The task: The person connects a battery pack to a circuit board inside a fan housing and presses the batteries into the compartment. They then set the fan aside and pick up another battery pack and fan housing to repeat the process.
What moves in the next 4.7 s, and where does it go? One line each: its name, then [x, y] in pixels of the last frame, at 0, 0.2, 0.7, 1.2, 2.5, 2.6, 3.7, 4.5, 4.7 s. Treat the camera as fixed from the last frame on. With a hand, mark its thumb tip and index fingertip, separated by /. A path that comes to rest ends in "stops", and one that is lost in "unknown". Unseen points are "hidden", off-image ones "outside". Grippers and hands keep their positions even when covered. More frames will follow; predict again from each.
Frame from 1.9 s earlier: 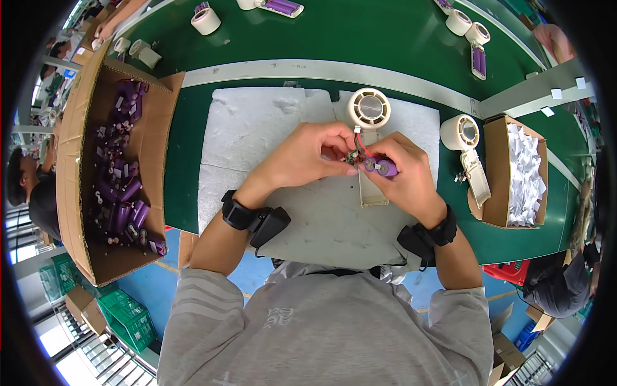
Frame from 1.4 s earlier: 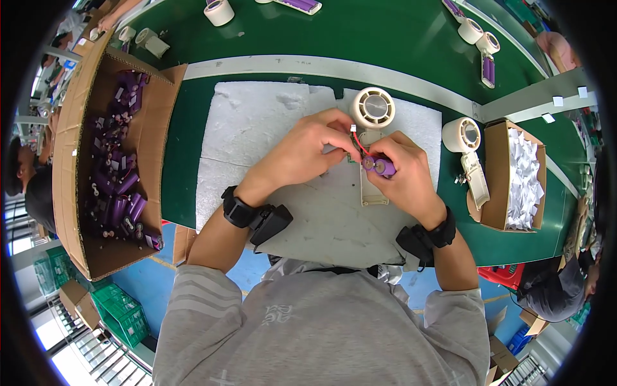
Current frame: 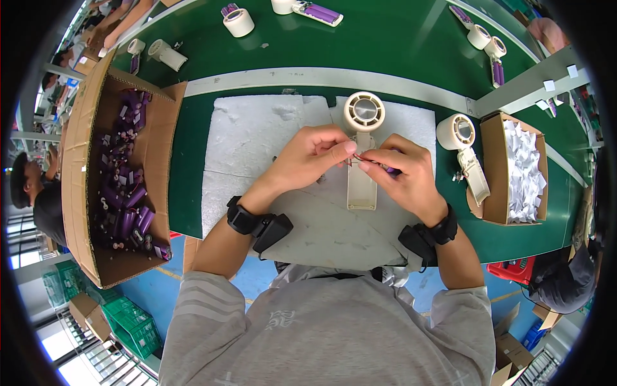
small green circuit board: [350, 157] [349, 156] [346, 155] [344, 153] [356, 151] [358, 151] [372, 153] [365, 159] [364, 157]
left hand: [353, 149]/[353, 153] [353, 150]/[353, 154] [353, 156]/[353, 157] [347, 166]/[360, 149] [351, 167]/[361, 145] [351, 167]/[362, 145] [355, 162]/[364, 147] stops
right hand: [368, 162]/[371, 158] [375, 156]/[377, 154] [366, 160]/[365, 157] [365, 166]/[364, 161] [370, 168]/[371, 163] [370, 168]/[370, 161] [366, 161]/[372, 138] [375, 164]/[375, 151] [375, 162]/[375, 149]

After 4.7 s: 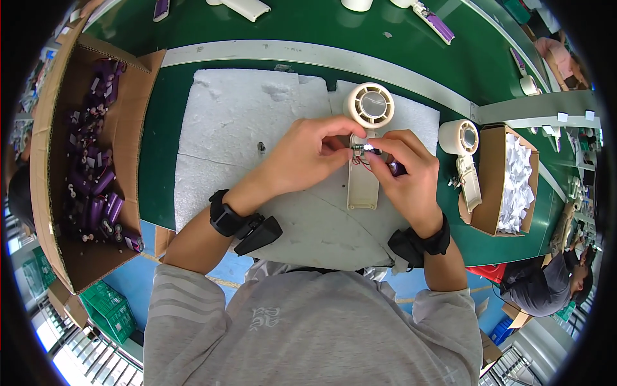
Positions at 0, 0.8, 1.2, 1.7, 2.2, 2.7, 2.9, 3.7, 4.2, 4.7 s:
white fan housing: [365, 142] [367, 142] [347, 123] [342, 117] [344, 117] [342, 121] [342, 119] [343, 124] [347, 126] [342, 131]
purple battery pack: [396, 168] [396, 163] [385, 171] [376, 148] [375, 148] [374, 148] [374, 148] [383, 148] stops
small green circuit board: [360, 150] [361, 152] [349, 128] [341, 122] [345, 123] [344, 122] [345, 122] [352, 122] stops
white fan housing: [241, 6] [241, 6] [241, 6] [241, 6] [241, 6] [241, 6] [241, 6] [241, 6] [291, 12] [235, 81]
white adhesive backing paper: hidden hidden hidden [388, 146] [389, 145] [389, 144] [390, 144] [457, 86] hidden hidden
left hand: [348, 153]/[363, 135] [348, 152]/[371, 143] [333, 138]/[358, 124] [332, 135]/[349, 117] [332, 133]/[350, 118] [333, 133]/[350, 118] [336, 133]/[352, 118] [343, 130]/[359, 116] [349, 134]/[365, 122] [350, 133]/[363, 122]
right hand: [371, 155]/[373, 142] [368, 158]/[376, 133] [369, 178]/[372, 129] [394, 147]/[398, 136] [391, 157]/[391, 149] [396, 156]/[395, 148] [395, 157]/[395, 151] [434, 59]/[438, 39] [318, 34]/[314, 3] [323, 97]/[315, 61]

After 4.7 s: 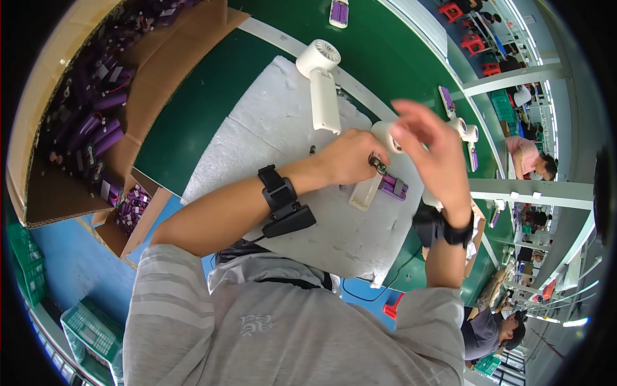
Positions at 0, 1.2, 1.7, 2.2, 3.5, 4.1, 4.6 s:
white fan housing: [376, 164] [366, 167] [360, 168] [360, 168] [364, 169] [362, 164] [370, 160]
purple battery pack: [392, 187] [389, 214] [361, 208] [361, 200] [359, 196] [357, 191] [361, 184]
left hand: [371, 168]/[383, 163] [376, 181]/[382, 169] [373, 176]/[381, 168] [377, 172]/[385, 167] [368, 193]/[383, 172] [362, 188]/[384, 165] [368, 183]/[392, 158]
right hand: [388, 137]/[391, 110] [379, 244]/[385, 180] [354, 231]/[371, 188] [357, 219]/[374, 191] [357, 214]/[381, 176] [355, 211]/[380, 169] [358, 204]/[378, 170]

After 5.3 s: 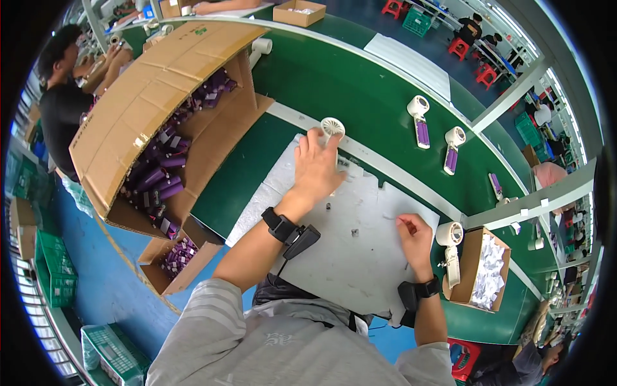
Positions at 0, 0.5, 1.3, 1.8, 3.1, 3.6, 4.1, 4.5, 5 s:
white fan housing: [332, 140] [372, 174] [389, 217] [392, 221] stops
purple battery pack: hidden hidden hidden hidden [393, 240] [398, 240] [394, 243] [394, 244] [408, 243]
small green circuit board: [346, 158] [346, 158] [346, 158] [346, 158] [367, 223] [375, 226] stops
left hand: [336, 162]/[340, 134] [365, 184]/[370, 153] [222, 79]/[218, 77] [204, 86]/[206, 87] [378, 234]/[385, 223] [381, 234]/[389, 226] [370, 232]/[386, 230] [376, 235]/[389, 232] [377, 238]/[388, 231]
right hand: [397, 223]/[398, 221] [395, 227]/[408, 205] [390, 230]/[407, 199] [388, 232]/[407, 202] [382, 235]/[390, 228] [388, 237]/[392, 231] [384, 240]/[390, 234] [383, 242]/[389, 234] [392, 236]/[398, 233]

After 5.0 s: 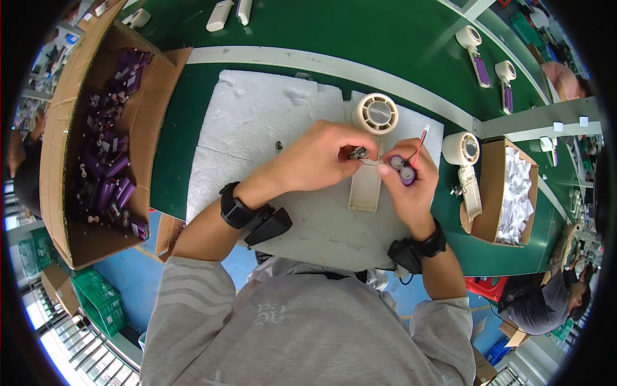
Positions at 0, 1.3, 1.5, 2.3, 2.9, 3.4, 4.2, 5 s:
purple battery pack: [403, 170] [386, 181] [387, 180] [392, 176] [393, 174] stops
small green circuit board: [359, 153] hidden hidden [352, 152] [355, 151] [357, 156] [370, 155] [376, 156]
left hand: [358, 169]/[370, 158] [374, 157]/[355, 163] [375, 154]/[355, 163] [352, 167]/[365, 151] [350, 165]/[363, 146] [349, 165]/[362, 152] [357, 162]/[372, 144] [360, 161]/[370, 149]
right hand: [378, 163]/[385, 157] [369, 166]/[375, 161] [374, 163]/[378, 159] [364, 171]/[364, 166] [365, 170]/[366, 166] [366, 172]/[368, 168] [368, 165]/[381, 152] [371, 163]/[378, 140]

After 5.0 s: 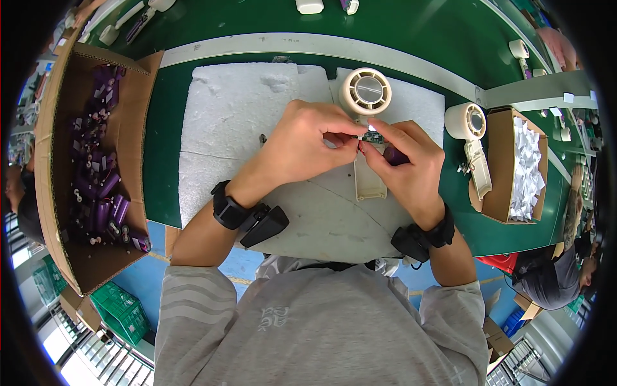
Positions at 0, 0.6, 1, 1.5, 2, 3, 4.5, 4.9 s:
white fan housing: [368, 130] [368, 130] [368, 130] [368, 130] [370, 131] [348, 116] [347, 121] [346, 121]
purple battery pack: [395, 154] [403, 152] [400, 154] [402, 153] [405, 151] [396, 141] [387, 139] [395, 138]
small green circuit board: [372, 136] [369, 138] [363, 141] [365, 137] [369, 141] [351, 116] [357, 119] [358, 118]
white adhesive backing paper: hidden hidden hidden hidden hidden [402, 143] [397, 139] [411, 134]
left hand: [354, 146]/[363, 130] [349, 143]/[357, 129] [349, 151]/[365, 131] [350, 146]/[364, 130] [351, 141]/[372, 131] [341, 131]/[360, 114] [344, 127]/[363, 113] [345, 126]/[364, 112]
right hand: [366, 145]/[372, 120] [372, 146]/[373, 127] [374, 147]/[372, 133] [373, 143]/[376, 128] [377, 139]/[383, 127] [396, 142]/[391, 124] [401, 151]/[401, 143] [427, 136]/[427, 130]

